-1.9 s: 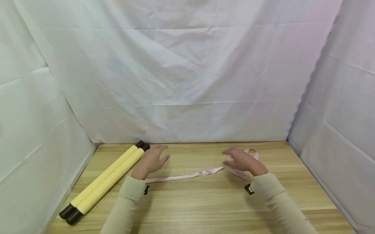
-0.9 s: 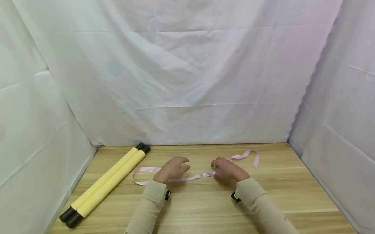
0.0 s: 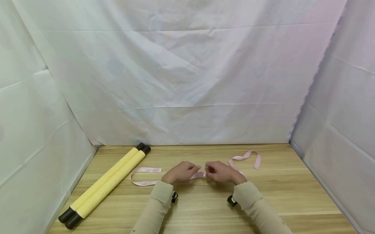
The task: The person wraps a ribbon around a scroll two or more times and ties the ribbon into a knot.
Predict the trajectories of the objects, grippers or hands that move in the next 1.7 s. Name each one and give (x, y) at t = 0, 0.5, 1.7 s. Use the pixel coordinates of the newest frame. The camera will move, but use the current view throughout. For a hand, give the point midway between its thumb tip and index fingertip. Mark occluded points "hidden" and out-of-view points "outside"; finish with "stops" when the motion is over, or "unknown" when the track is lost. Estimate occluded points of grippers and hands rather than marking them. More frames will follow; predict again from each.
left hand: (198, 173) (197, 175) (171, 172)

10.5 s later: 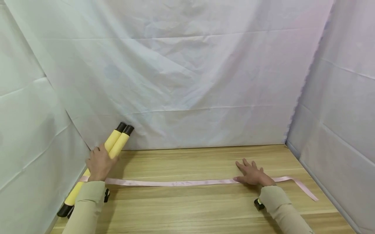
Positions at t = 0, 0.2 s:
left hand: (109, 154) (104, 147)

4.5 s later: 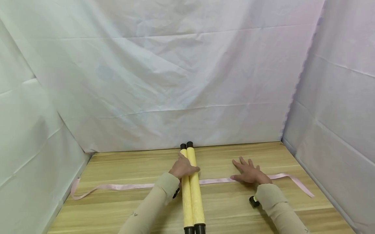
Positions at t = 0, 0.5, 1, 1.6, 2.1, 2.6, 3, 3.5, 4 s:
left hand: (188, 162) (189, 162) (190, 163) (190, 161) (178, 174) (176, 184) (176, 186) (176, 184) (177, 183)

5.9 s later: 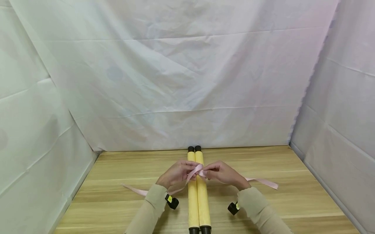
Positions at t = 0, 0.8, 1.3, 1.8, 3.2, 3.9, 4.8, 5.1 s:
left hand: (199, 169) (200, 175) (198, 173) (195, 167) (190, 169) (193, 178) (193, 170) (196, 168)
right hand: (202, 174) (204, 174) (201, 171) (203, 165) (207, 163) stops

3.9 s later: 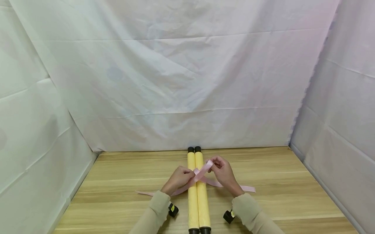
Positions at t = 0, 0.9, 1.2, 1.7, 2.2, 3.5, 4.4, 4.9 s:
left hand: (193, 179) (193, 171) (195, 168) (195, 179) (196, 172) (201, 178) (201, 174) (197, 174)

